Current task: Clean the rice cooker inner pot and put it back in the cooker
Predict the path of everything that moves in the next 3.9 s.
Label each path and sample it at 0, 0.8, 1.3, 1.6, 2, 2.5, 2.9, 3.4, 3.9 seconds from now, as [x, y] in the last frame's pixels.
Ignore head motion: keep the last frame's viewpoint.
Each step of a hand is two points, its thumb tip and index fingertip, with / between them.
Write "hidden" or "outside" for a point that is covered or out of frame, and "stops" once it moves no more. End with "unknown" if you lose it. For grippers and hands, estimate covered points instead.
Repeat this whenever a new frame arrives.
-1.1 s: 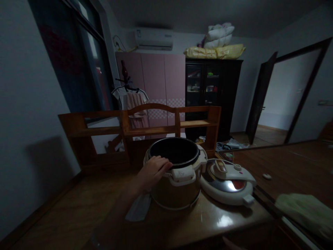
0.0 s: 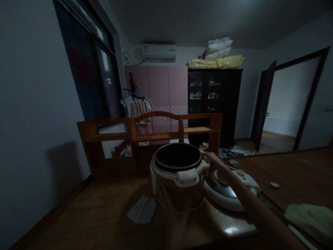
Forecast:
black inner pot: [178, 157] [176, 161] [173, 162] [173, 162] [171, 162] [168, 161] stops
brown and cream rice cooker body: [178, 181] [178, 189] [173, 190] [173, 190] [172, 189] [169, 188] stops
white and steel rice cooker lid: [232, 188] [232, 188] [232, 188] [232, 188] [232, 188] [232, 188] [224, 185] [225, 185] [227, 179]
left hand: [186, 197]/[162, 185] [157, 188]/[152, 178] [144, 179]/[152, 174] [159, 180]/[143, 176] [150, 173]/[146, 173] [146, 171]/[145, 167] stops

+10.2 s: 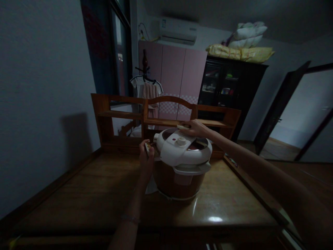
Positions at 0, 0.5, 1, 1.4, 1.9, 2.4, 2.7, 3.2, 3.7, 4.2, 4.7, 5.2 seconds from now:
left hand: [152, 147]/[149, 141] [151, 147]/[150, 141] [152, 147]/[149, 141] [151, 147]/[149, 141] [152, 147]/[148, 139] [153, 147]/[148, 139] [150, 142]/[138, 129] [197, 130]/[195, 126] [199, 135]/[191, 132] stops
right hand: [182, 131]/[182, 129] [180, 130]/[182, 131] [180, 130]/[181, 129] [180, 131]/[181, 128] [182, 131]/[181, 128] [181, 130]/[181, 125] [203, 130]/[206, 118] [201, 155]/[214, 143] [204, 155]/[215, 143] [206, 152]/[212, 140] unknown

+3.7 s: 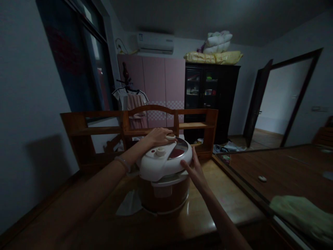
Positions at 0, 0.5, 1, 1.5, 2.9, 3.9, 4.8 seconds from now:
left hand: [176, 141]/[170, 138] [174, 139]/[167, 138] [176, 140]/[168, 138] [175, 139]/[168, 138] [175, 138]/[167, 136] [175, 140]/[167, 137] [171, 138]/[163, 137]

